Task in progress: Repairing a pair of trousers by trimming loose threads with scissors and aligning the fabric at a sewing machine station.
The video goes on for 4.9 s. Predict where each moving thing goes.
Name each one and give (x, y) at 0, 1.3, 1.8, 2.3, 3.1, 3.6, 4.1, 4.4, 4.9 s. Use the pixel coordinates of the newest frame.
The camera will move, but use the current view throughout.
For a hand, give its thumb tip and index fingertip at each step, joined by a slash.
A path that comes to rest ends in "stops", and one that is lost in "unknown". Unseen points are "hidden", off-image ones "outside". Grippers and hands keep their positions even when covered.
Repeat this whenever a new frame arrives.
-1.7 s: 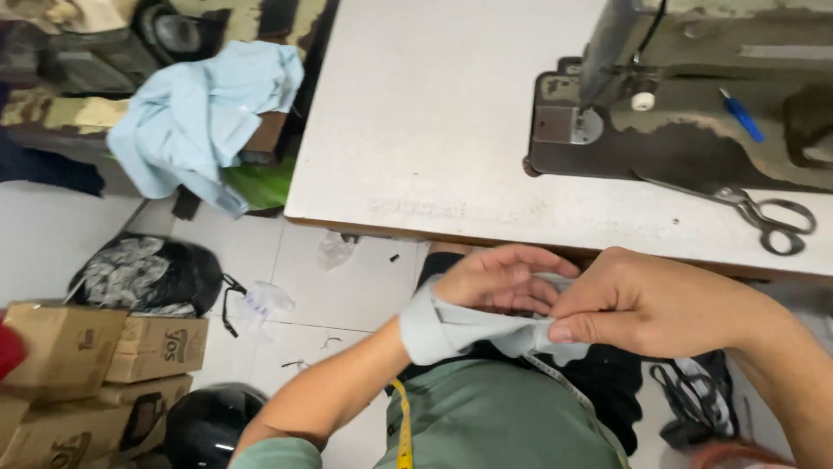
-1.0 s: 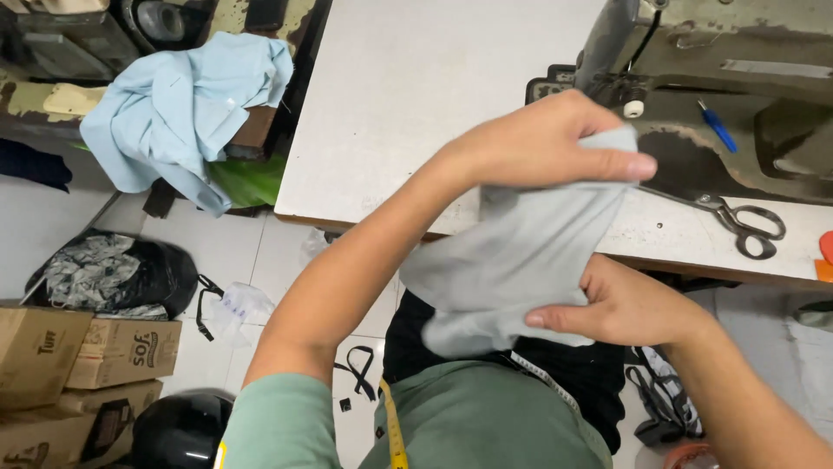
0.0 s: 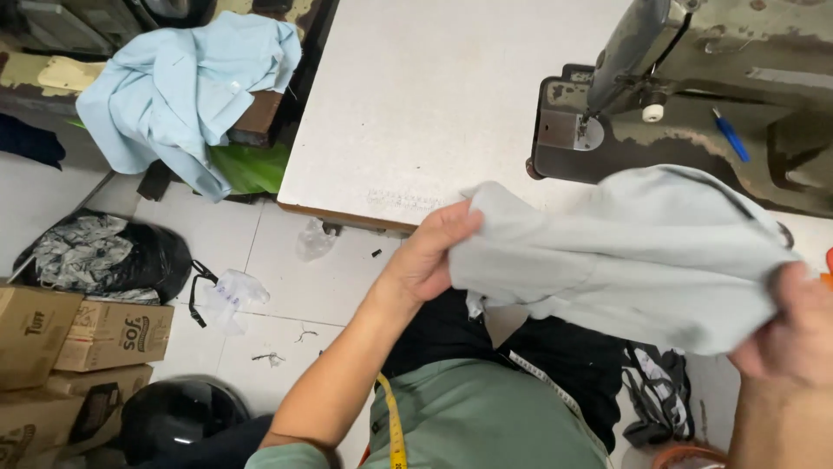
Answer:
light grey lined garment: (618, 258) (609, 298) (664, 242) outside (404, 120) (417, 142) (440, 135) (450, 146) (484, 123)
large metal scissors: (729, 216) (729, 216) (729, 216) (729, 216) (729, 216) (729, 216) (724, 180) (721, 199) (721, 199)
left hand: (476, 214)/(503, 209) (697, 245)/(629, 244) (506, 212)/(514, 195) (310, 18)/(346, 25) (534, 91)/(542, 78) (551, 128)/(558, 90) (575, 137)/(574, 74) (600, 145)/(596, 79) (540, 195)/(544, 189)
right hand: (785, 265)/(765, 230) (700, 304)/(725, 210) (759, 196)/(747, 208) (653, 59)/(642, 25) (487, 222)/(483, 210) (587, 190)/(585, 180) (600, 121)/(595, 125) (623, 131)/(653, 155) (599, 215)/(602, 198)

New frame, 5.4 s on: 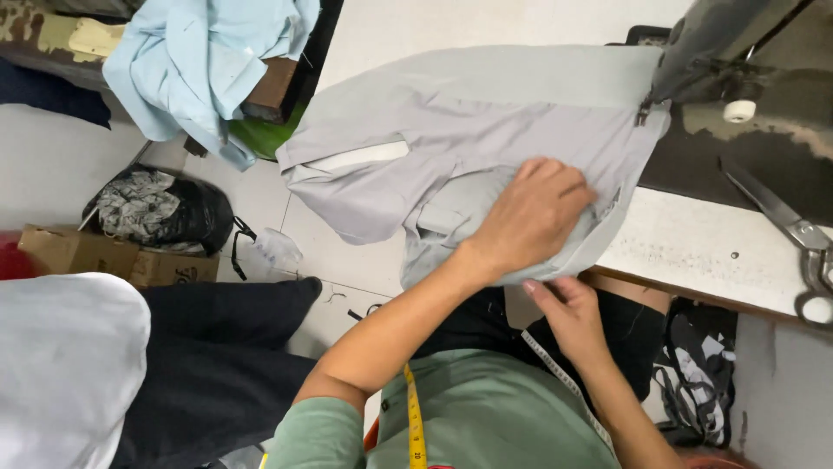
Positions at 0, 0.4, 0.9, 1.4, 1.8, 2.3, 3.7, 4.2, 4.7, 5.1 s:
light grey lined garment: (475, 156) (483, 162) (487, 154) (487, 144) (486, 143) (483, 143) (487, 136) (494, 131) (503, 123) (499, 118)
left hand: (582, 205)/(589, 200) (579, 227)/(593, 204) (583, 234)/(603, 219) (585, 227)/(604, 217) (598, 226)/(608, 222) (655, 182)/(641, 104) (649, 176)/(643, 94) (620, 188)/(620, 180) (623, 179)/(622, 169) (589, 162)/(603, 135)
right hand: (529, 288)/(534, 265) (563, 322)/(552, 313) (589, 245)/(616, 231) (615, 216)/(631, 209) (623, 212)/(622, 213) (656, 125)/(665, 113) (672, 109)/(673, 114) (621, 195)/(640, 161) (630, 178)/(648, 145) (639, 183)/(673, 136)

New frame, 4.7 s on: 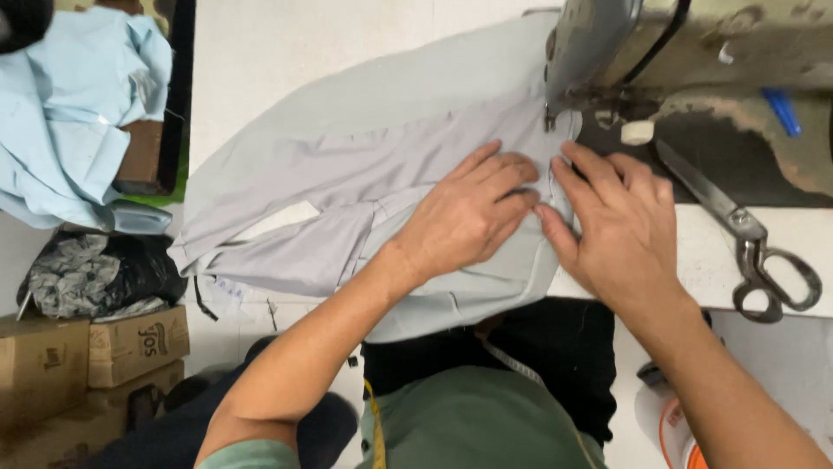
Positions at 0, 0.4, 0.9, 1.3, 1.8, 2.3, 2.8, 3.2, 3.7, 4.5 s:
light grey lined garment: (384, 176) (373, 175) (376, 177) (353, 193) (358, 208) (361, 192) (353, 185) (349, 187) (352, 183) (361, 204)
left hand: (532, 210)/(530, 198) (489, 203)/(497, 170) (306, 163)/(270, 112) (431, 173)/(471, 123) (498, 210)/(517, 199) (506, 210)/(506, 204) (505, 201)/(510, 195) (509, 208)/(534, 194) (521, 253)/(521, 210) (519, 275)/(537, 230)
right hand: (541, 204)/(554, 162) (548, 216)/(575, 157) (471, 332)/(460, 331) (474, 352)/(458, 352) (508, 373)/(490, 354) (525, 228)/(544, 233) (542, 210)/(556, 215) (567, 204)/(559, 209) (532, 326)/(528, 314) (539, 252)/(561, 192)

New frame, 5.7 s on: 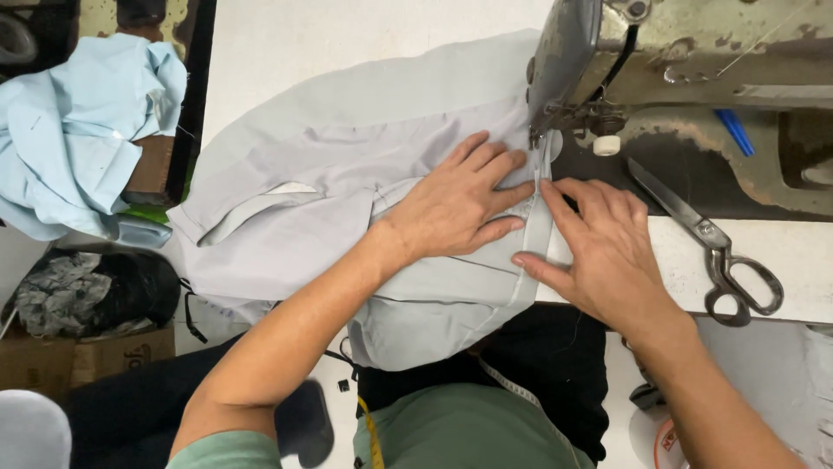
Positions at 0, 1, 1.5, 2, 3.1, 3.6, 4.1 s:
left hand: (526, 230)/(534, 188) (514, 243)/(527, 193) (510, 243)/(526, 194) (511, 232)/(525, 185) (514, 221)/(528, 173) (512, 219)/(528, 172) (518, 210)/(522, 167)
right hand: (518, 262)/(542, 187) (517, 254)/(533, 183) (515, 260)/(530, 181) (519, 248)/(527, 168) (520, 231)/(537, 151) (520, 231)/(538, 150) (511, 256)/(543, 181)

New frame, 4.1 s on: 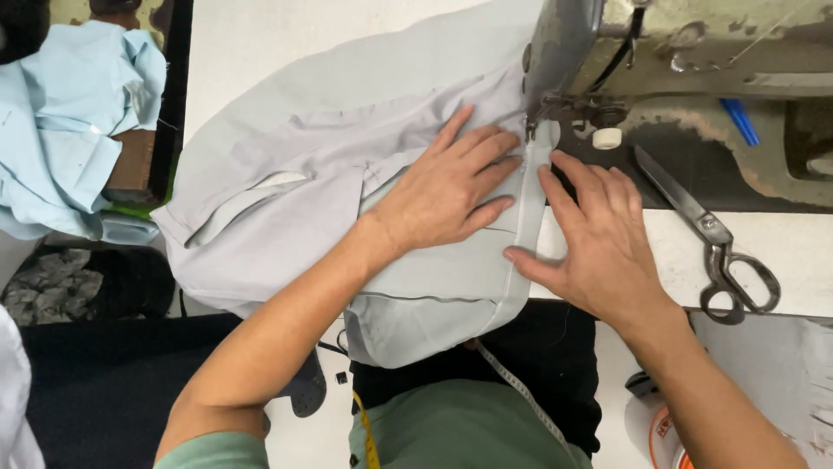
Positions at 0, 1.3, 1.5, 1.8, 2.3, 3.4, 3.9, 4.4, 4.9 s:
light grey lined garment: (358, 176) (359, 174) (363, 181) (360, 205) (367, 189) (351, 166) stops
left hand: (515, 203)/(520, 157) (516, 191)/(523, 154) (492, 231)/(496, 200) (382, 170)/(359, 129) (301, 66)/(296, 29) (500, 137)/(490, 147) (502, 138)/(489, 147) (498, 134)/(496, 144) (501, 146)/(504, 147)
right hand: (509, 250)/(542, 171) (519, 245)/(533, 182) (534, 332)/(532, 333) (482, 334)/(479, 319) (502, 351)/(490, 335) unknown

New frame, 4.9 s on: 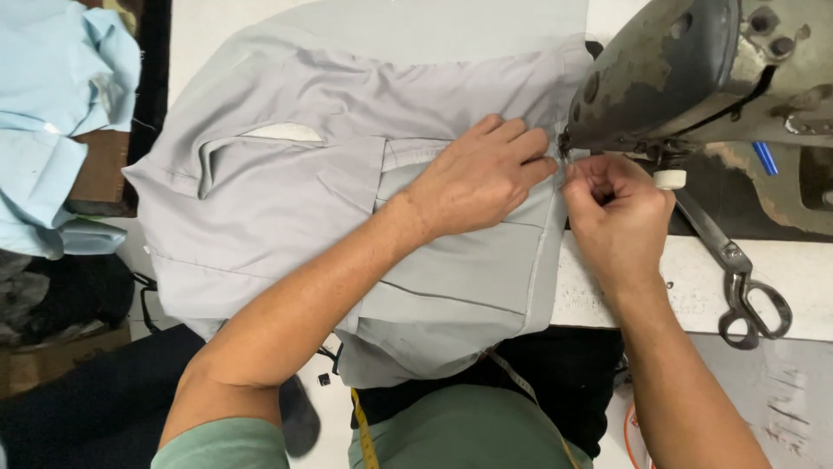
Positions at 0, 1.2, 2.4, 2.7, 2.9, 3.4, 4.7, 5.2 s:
light grey lined garment: (364, 189) (390, 206) (391, 217) (390, 216) (390, 212) (390, 218) (381, 214) (383, 185)
left hand: (538, 174)/(538, 175) (562, 253)/(573, 213) (565, 316)/(545, 215) (565, 307)/(542, 203) (565, 298)/(542, 195) (568, 281)/(541, 174) (557, 280)/(535, 186) (559, 1)/outside
right hand: (573, 169)/(574, 180) (545, 307)/(559, 257) (544, 320)/(559, 269) (544, 313)/(559, 262) (547, 305)/(561, 254) (553, 299)/(566, 247) unknown

